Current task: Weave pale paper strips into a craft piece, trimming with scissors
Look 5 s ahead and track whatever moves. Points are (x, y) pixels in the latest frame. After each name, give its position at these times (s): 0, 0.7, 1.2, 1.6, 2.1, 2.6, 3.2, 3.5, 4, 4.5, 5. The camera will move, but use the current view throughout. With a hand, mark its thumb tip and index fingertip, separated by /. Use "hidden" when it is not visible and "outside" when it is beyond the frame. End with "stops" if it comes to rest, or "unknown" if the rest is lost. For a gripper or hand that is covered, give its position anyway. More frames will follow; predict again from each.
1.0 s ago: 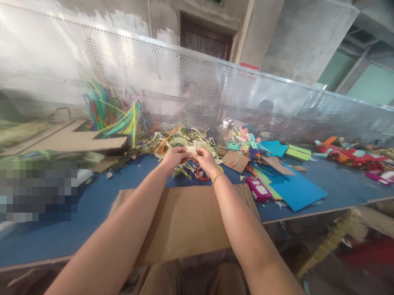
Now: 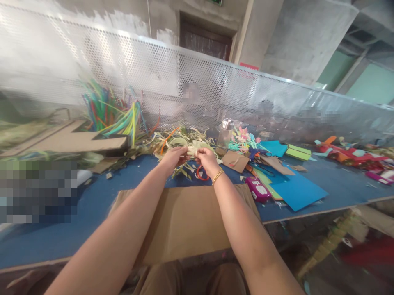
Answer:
pale paper strip craft piece: (191, 152) (191, 152) (190, 152) (192, 154) (194, 153) (193, 153) (196, 152) (197, 153) (188, 152) (182, 152) (188, 151)
left hand: (192, 149)/(188, 152) (192, 155)/(188, 155) (193, 155)/(188, 156) (195, 159)/(190, 156) (196, 158)/(188, 157) (195, 162)/(188, 158) (198, 163)/(190, 161) (199, 167)/(193, 164) (194, 155)/(189, 154) (183, 147)/(178, 148) (192, 150)/(190, 150)
right hand: (194, 153)/(196, 153) (191, 154)/(194, 154) (191, 155)/(194, 154) (191, 155)/(194, 154) (193, 153)/(196, 153) (193, 150)/(196, 151) (196, 148)/(199, 148) (199, 147)/(201, 148) (191, 153)/(194, 155) (187, 158)/(192, 157) (191, 153)/(191, 153)

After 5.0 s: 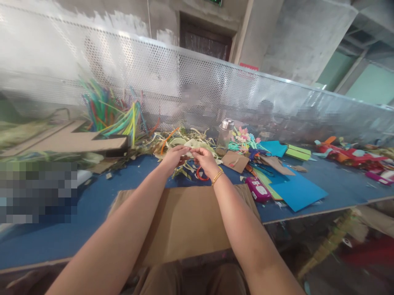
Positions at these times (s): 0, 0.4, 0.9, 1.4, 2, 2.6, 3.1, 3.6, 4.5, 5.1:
left hand: (192, 150)/(190, 150) (194, 152)/(191, 148) (192, 149)/(191, 147) (194, 155)/(191, 147) stops

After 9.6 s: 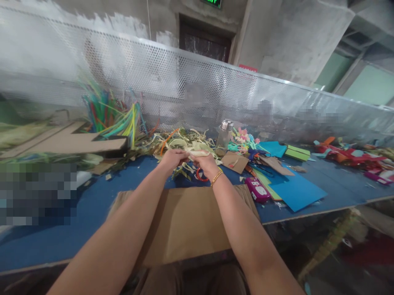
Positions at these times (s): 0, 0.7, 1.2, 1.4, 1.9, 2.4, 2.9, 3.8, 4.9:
pale paper strip craft piece: (195, 153) (195, 152) (190, 150) (188, 149) (186, 148) (187, 146) (189, 146) (191, 149) (189, 154)
red and yellow handled scissors: (201, 175) (201, 175) (201, 175) (201, 175) (209, 162) (217, 165) (207, 168) (205, 170) hidden
left hand: (195, 154)/(189, 156) (195, 156)/(189, 159) (185, 151)/(184, 152) (183, 149)/(181, 151) (181, 150)/(179, 152) (182, 148)/(181, 150) (186, 150)/(184, 152) (191, 152)/(188, 154) (187, 153)/(183, 151)
right hand: (190, 156)/(194, 153) (191, 154)/(194, 152) (206, 152)/(206, 151) (205, 171)/(209, 167) (208, 165)/(211, 165) (215, 175)/(213, 163) (201, 169)/(203, 167) (199, 169)/(202, 169) unknown

